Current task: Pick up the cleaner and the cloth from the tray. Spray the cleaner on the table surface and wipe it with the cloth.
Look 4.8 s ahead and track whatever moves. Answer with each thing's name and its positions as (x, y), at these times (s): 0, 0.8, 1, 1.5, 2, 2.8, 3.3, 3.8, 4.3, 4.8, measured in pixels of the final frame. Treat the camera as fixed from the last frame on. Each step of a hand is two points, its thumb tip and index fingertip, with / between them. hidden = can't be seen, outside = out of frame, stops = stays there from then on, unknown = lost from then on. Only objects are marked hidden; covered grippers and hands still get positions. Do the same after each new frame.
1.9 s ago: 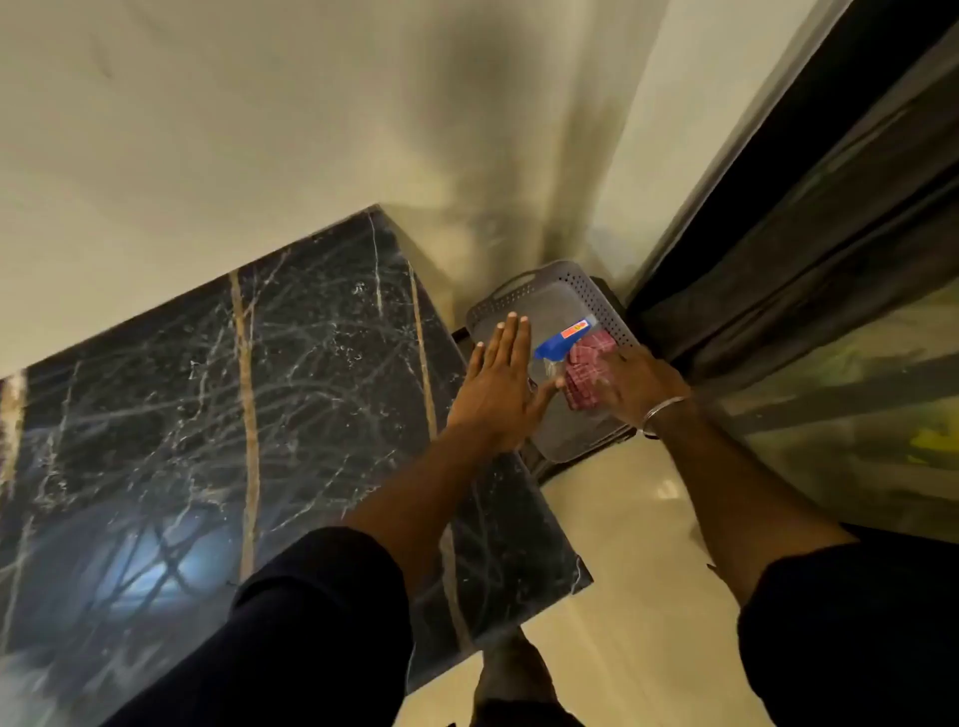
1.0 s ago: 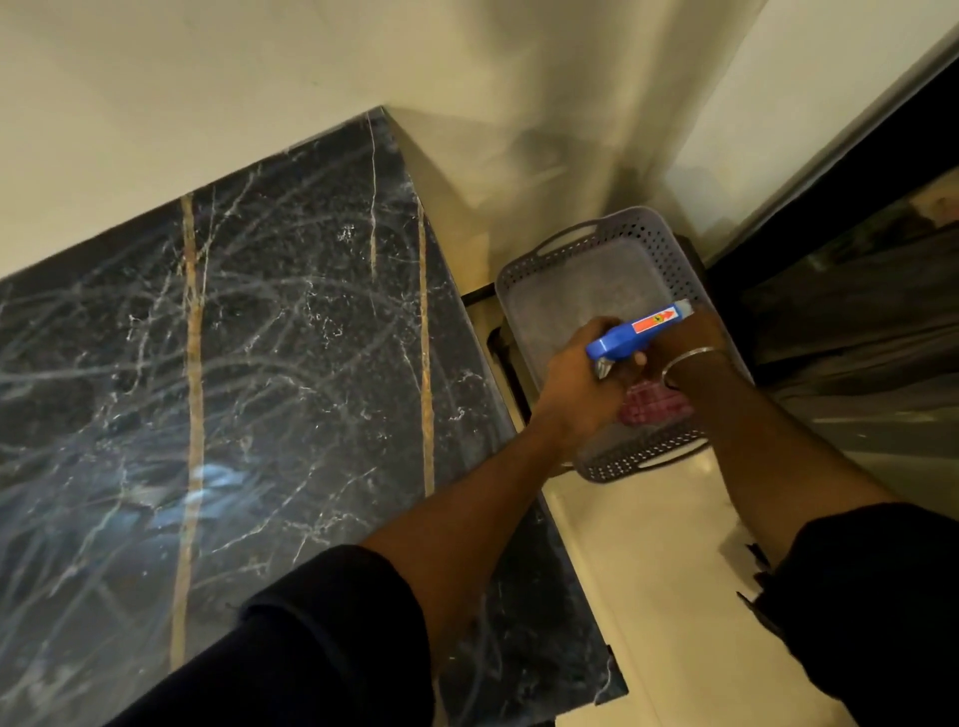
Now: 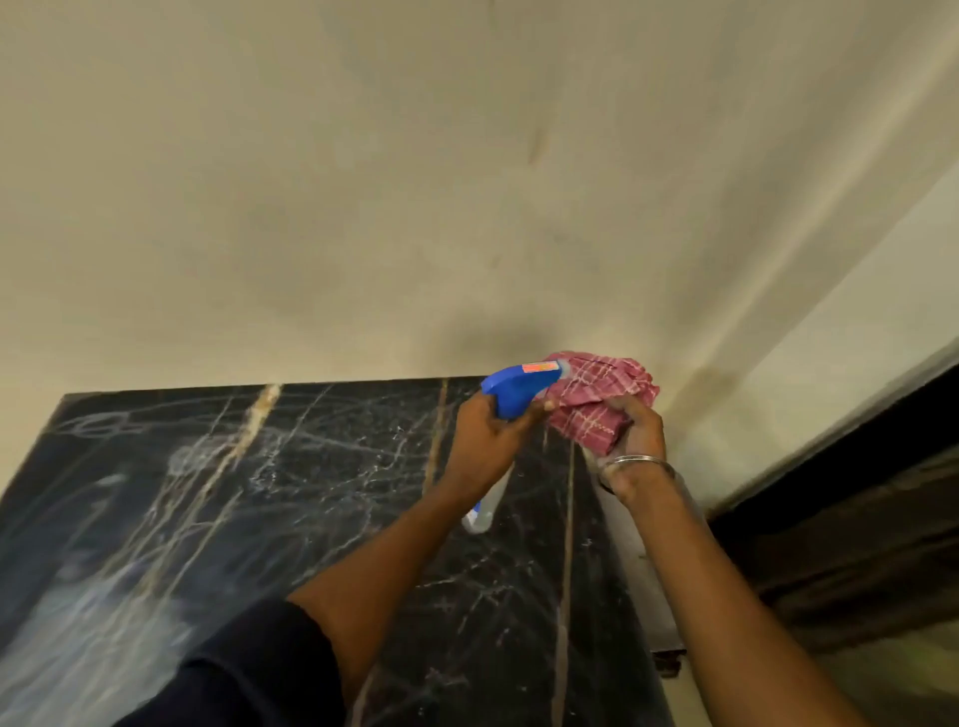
clear spray bottle with blue nozzle: (514, 390) (27, 436) (7, 444) (49, 465) (14, 467) outside outside outside outside outside
pink checked cloth: (598, 397) (225, 448) (212, 441) (217, 431) (197, 443) (166, 434) (147, 412) (81, 418) (48, 422) (175, 424)
left hand: (551, 398)/(539, 401) (93, 428)/(74, 443) (86, 444)/(56, 455) (107, 460)/(79, 473) (73, 475)/(45, 484) outside outside outside outside outside
right hand: (602, 398)/(598, 383) (217, 418)/(249, 424) (213, 414)/(222, 417) (232, 398)/(235, 406) (214, 422)/(217, 422) (158, 416)/(185, 418) (99, 443)/(129, 410) (77, 454)/(69, 419) (5, 458)/(24, 427) (139, 460)/(166, 425)

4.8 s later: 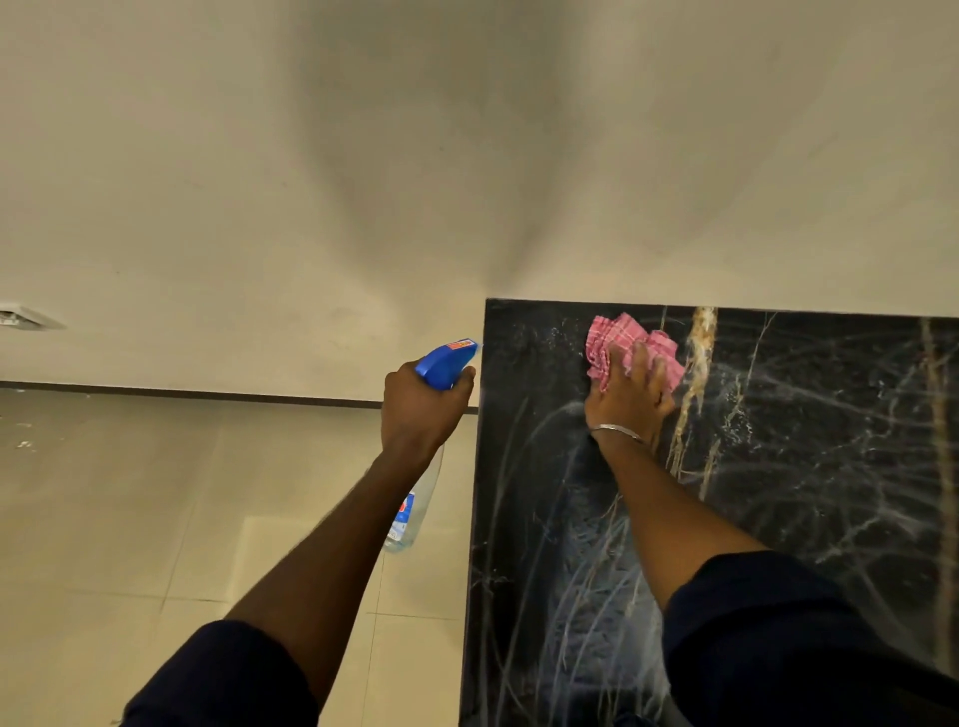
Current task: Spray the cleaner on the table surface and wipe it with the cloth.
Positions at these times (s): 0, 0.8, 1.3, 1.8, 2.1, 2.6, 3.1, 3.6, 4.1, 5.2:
clear spray bottle with blue nozzle: (444, 364) (440, 409) (443, 445) (434, 467) (446, 483) (458, 504) (434, 531) (428, 555) (420, 565) (409, 623)
pink checked cloth: (631, 351) (649, 395) (537, 433) (544, 445) (541, 469) (563, 480) (628, 507) (504, 531) (633, 532) (485, 592)
left hand: (465, 368)/(447, 374) (460, 416)/(445, 420) (465, 450)/(453, 463) (458, 469)/(444, 483) (470, 485)/(456, 494) (483, 505)/(469, 519) (457, 539)/(442, 543) (453, 562)/(434, 562) (441, 573)/(424, 574) (438, 629)/(419, 629)
right hand: (596, 387)/(613, 350) (612, 431)/(629, 394) (533, 481)/(529, 440) (515, 488)/(530, 451) (534, 519)/(534, 477) (545, 524)/(557, 484) (610, 548)/(617, 516) (483, 575)/(487, 532) (600, 569)/(622, 538) (449, 635)/(460, 593)

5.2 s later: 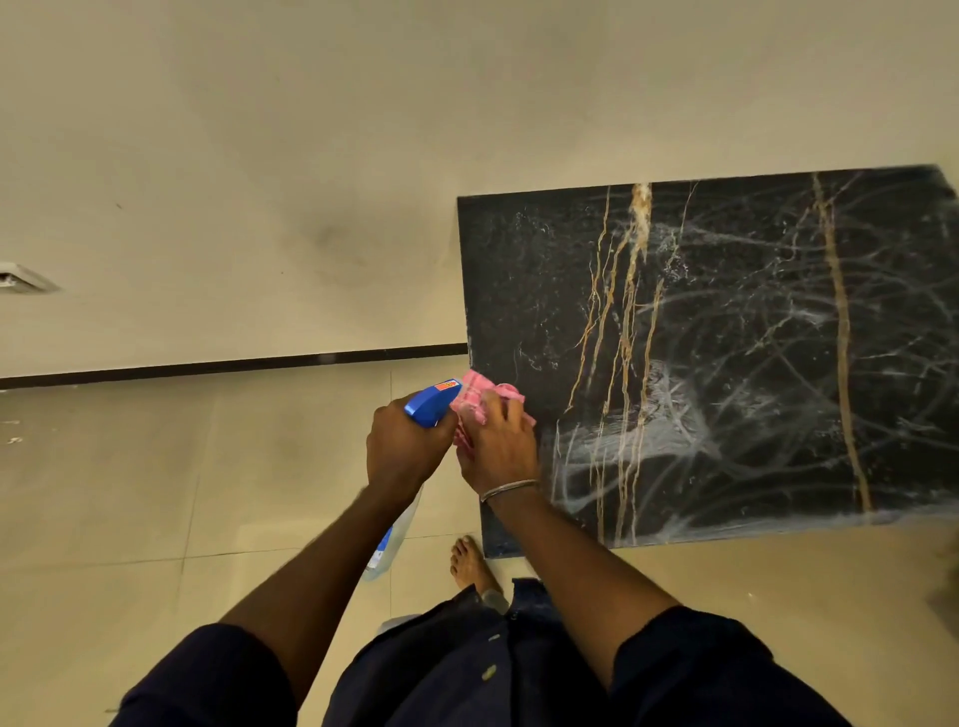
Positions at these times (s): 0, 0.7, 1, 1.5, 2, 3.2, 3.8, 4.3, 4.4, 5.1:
clear spray bottle with blue nozzle: (430, 405) (435, 430) (437, 439) (446, 451) (443, 452) (450, 426) (539, 444) (578, 453) (582, 448) (567, 398)
pink checked cloth: (487, 405) (532, 414) (496, 442) (535, 447) (592, 461) (505, 450) (694, 462) (616, 492) (666, 464) (638, 419)
left hand: (454, 406)/(438, 410) (452, 435)/(441, 437) (458, 444)/(445, 447) (463, 457)/(454, 463) (461, 458)/(451, 463) (469, 430)/(460, 441) (555, 455)/(544, 458) (594, 460)/(585, 476) (598, 458)/(587, 467) (583, 410)/(571, 415)
right hand: (462, 441)/(467, 409) (509, 449)/(524, 418) (482, 488)/(483, 449) (514, 484)/(530, 450) (572, 500)/(588, 465) (503, 502)/(481, 452) (685, 516)/(684, 469) (621, 540)/(606, 491) (671, 513)/(662, 469) (639, 465)/(634, 427)

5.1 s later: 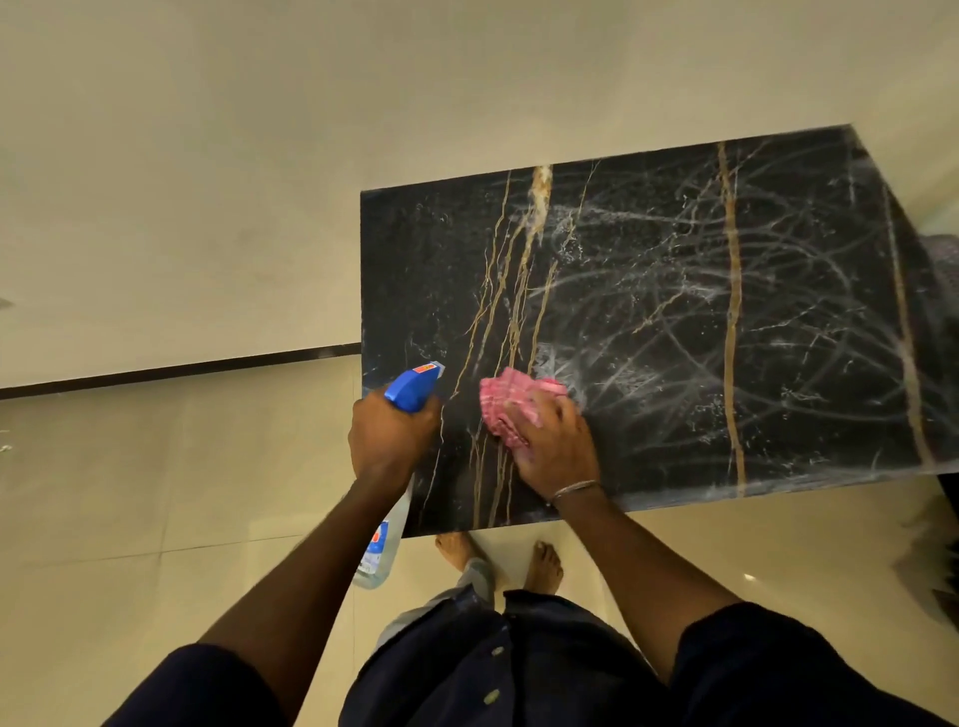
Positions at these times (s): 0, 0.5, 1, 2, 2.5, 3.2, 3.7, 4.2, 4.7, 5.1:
clear spray bottle with blue nozzle: (412, 387) (403, 346) (402, 327) (471, 313) (442, 322) (418, 276) (427, 265) (419, 250) (431, 211) (421, 210)
pink checked cloth: (517, 403) (464, 381) (528, 343) (572, 313) (515, 342) (485, 297) (581, 257) (522, 238) (473, 239) (543, 190)
left hand: (430, 398)/(416, 402) (421, 355)/(408, 358) (415, 338)/(401, 338) (488, 327)/(476, 317) (469, 326)/(447, 326) (434, 293)/(424, 285) (443, 278)/(429, 270) (434, 265)/(421, 259) (448, 219)/(432, 215) (435, 221)/(421, 217)
right hand: (518, 448)/(513, 412) (458, 423)/(455, 384) (508, 377)/(519, 346) (594, 311)/(573, 305) (499, 395)/(503, 358) (477, 339)/(473, 304) (555, 284)/(569, 261) (511, 268)/(511, 244) (470, 276)/(460, 248) (518, 220)/(533, 189)

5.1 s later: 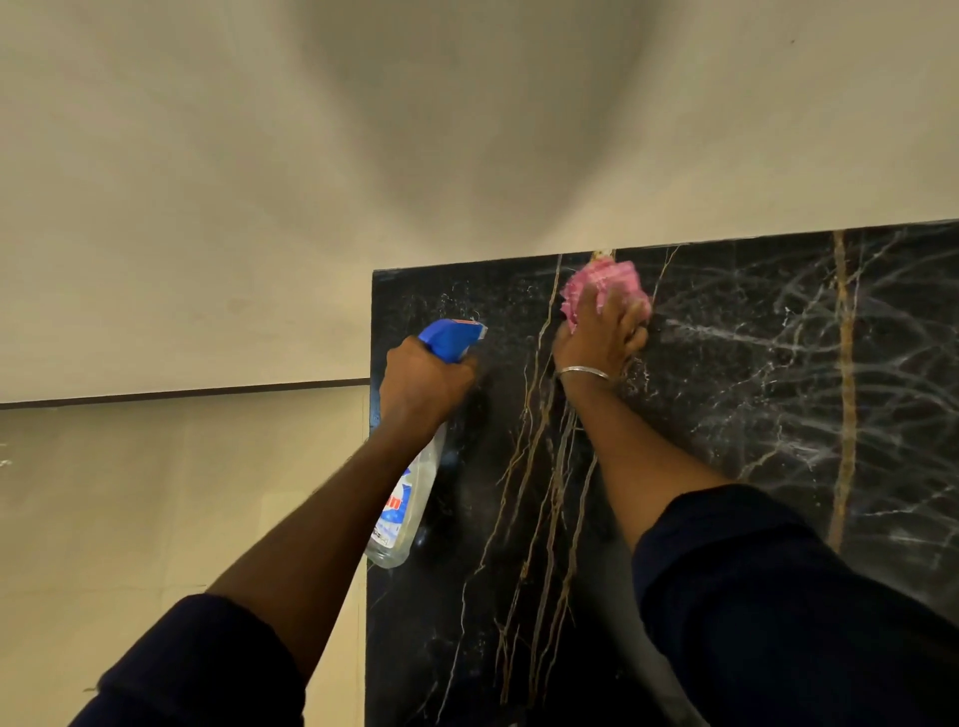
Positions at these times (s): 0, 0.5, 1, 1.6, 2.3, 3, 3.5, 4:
clear spray bottle with blue nozzle: (448, 339) (444, 322) (483, 323) (506, 362) (541, 376) (567, 374) (586, 387) (579, 411)
pink checked cloth: (604, 292) (632, 272) (605, 296) (569, 294) (593, 345) (603, 375) (610, 388) (692, 402)
left hand: (466, 356)/(448, 345) (461, 342)/(443, 330) (502, 343)/(482, 332) (528, 379)/(507, 370) (567, 391)/(539, 380) (595, 388)/(569, 383) (611, 403)/(588, 399) (604, 429)/(576, 424)
right hand: (568, 327)/(591, 288) (604, 307)/(619, 268) (596, 333)/(595, 294) (571, 335)/(558, 290) (589, 389)/(584, 344) (608, 430)/(595, 383) (593, 445)/(592, 394) (652, 445)/(678, 399)

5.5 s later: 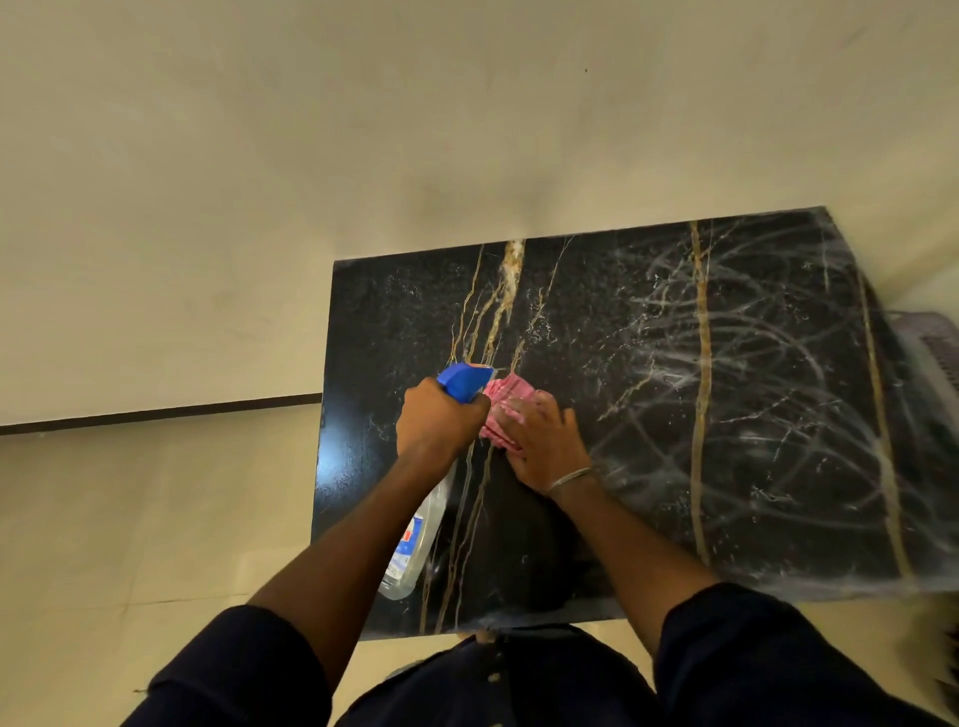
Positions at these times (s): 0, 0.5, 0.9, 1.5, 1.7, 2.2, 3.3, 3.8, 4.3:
clear spray bottle with blue nozzle: (462, 382) (466, 415) (472, 426) (489, 444) (490, 445) (479, 461) (469, 499) (499, 500) (552, 475)
pink checked cloth: (509, 409) (525, 431) (627, 438) (628, 452) (590, 452) (640, 456) (515, 555) (555, 558) (707, 534)
left hand: (477, 398)/(463, 396) (479, 433)/(466, 431) (483, 443)/(466, 435) (500, 461)/(480, 451) (504, 462)/(482, 452) (492, 477)/(471, 468) (481, 521)/(465, 511) (509, 523)/(495, 512) (564, 495)/(542, 476)
right hand: (512, 466)/(504, 421) (510, 483)/(513, 437) (603, 478)/(619, 438) (608, 501)/(620, 456) (564, 505)/(577, 458) (616, 502)/(633, 460) (505, 618)/(505, 556) (540, 620)/(540, 563) (677, 588)/(694, 537)

